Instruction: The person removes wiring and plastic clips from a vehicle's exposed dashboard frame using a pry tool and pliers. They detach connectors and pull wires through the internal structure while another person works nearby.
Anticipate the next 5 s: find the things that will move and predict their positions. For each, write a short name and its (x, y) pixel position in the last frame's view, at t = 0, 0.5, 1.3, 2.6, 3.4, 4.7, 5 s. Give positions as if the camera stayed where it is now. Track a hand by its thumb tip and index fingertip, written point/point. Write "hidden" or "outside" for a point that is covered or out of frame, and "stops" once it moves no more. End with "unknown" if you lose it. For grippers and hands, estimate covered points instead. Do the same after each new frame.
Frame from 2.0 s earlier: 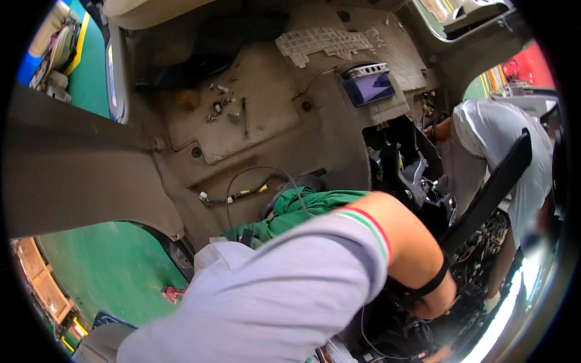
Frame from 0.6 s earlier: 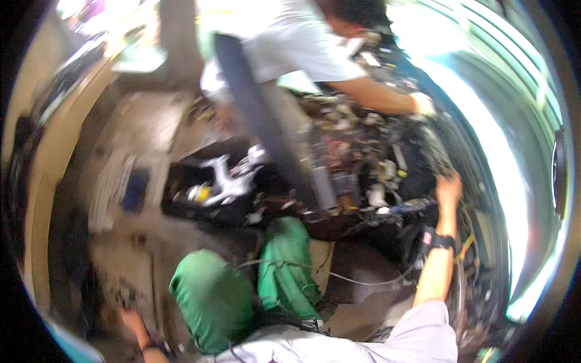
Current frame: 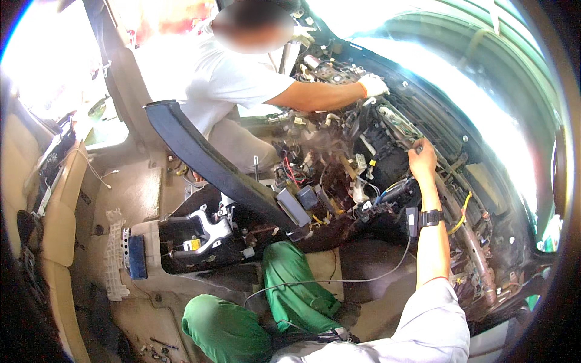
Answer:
metal forked pry tool: hidden hidden hidden hidden hidden (345, 226) (332, 245)
left hand: (171, 341)/(164, 340) (172, 338)/(164, 337) (174, 337)/(163, 335) (176, 343)/(162, 341) outside (338, 229)/(334, 221) (330, 247)/(324, 243)

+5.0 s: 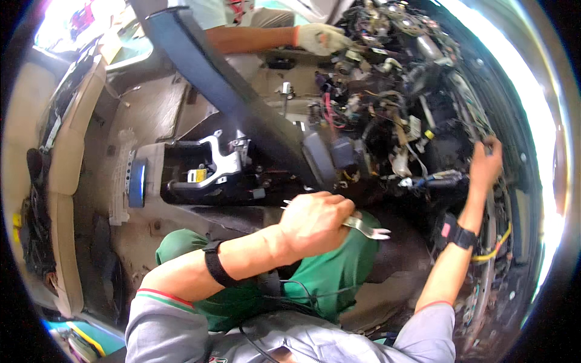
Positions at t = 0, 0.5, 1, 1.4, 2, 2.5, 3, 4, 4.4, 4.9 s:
metal forked pry tool: (352, 222) (354, 219) (328, 199) (235, 191) (110, 305) (65, 204) (69, 177) (78, 188) (83, 206) (68, 154)
left hand: (349, 224)/(344, 216) (351, 224)/(342, 221) (328, 194)/(323, 212) (233, 194)/(238, 198) (111, 300)/(117, 306) (63, 204)/(65, 207) (69, 181)/(60, 170) (75, 193)/(67, 178) (81, 210)/(72, 195) (67, 154)/(64, 161)
right hand: (481, 143)/(487, 140) (494, 158)/(502, 156) (496, 167)/(498, 158) (489, 164)/(491, 157) (452, 176)/(451, 182) (89, 228)/(93, 223) (85, 275)/(92, 276) (55, 234)/(63, 240) (60, 217)/(65, 225) (50, 202)/(53, 211)

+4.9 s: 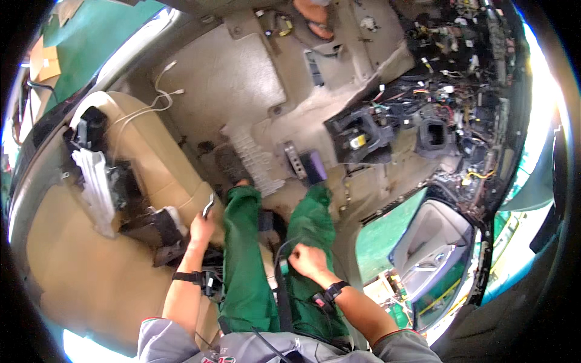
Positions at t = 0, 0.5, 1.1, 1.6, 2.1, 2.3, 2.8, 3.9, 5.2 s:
metal forked pry tool: (207, 209) (239, 225) (233, 171) (235, 117) (299, 16) (287, 15) outside (443, 64) (447, 98)
left hand: (213, 212)/(206, 217) (236, 226)/(231, 224) (226, 176)/(219, 174) (223, 112)/(215, 108) (301, 19)/(302, 28) (286, 18)/(288, 30) outside/(303, 4) (448, 67)/(443, 67) (444, 85)/(442, 90)
right hand: (295, 255)/(298, 255) (278, 245)/(279, 246) (279, 174)/(283, 173) (275, 127)/(282, 127) (281, 72)/(288, 74) (290, 60)/(296, 62) (309, 50)/(313, 54) (379, 43)/(372, 50) (375, 44)/(377, 48)

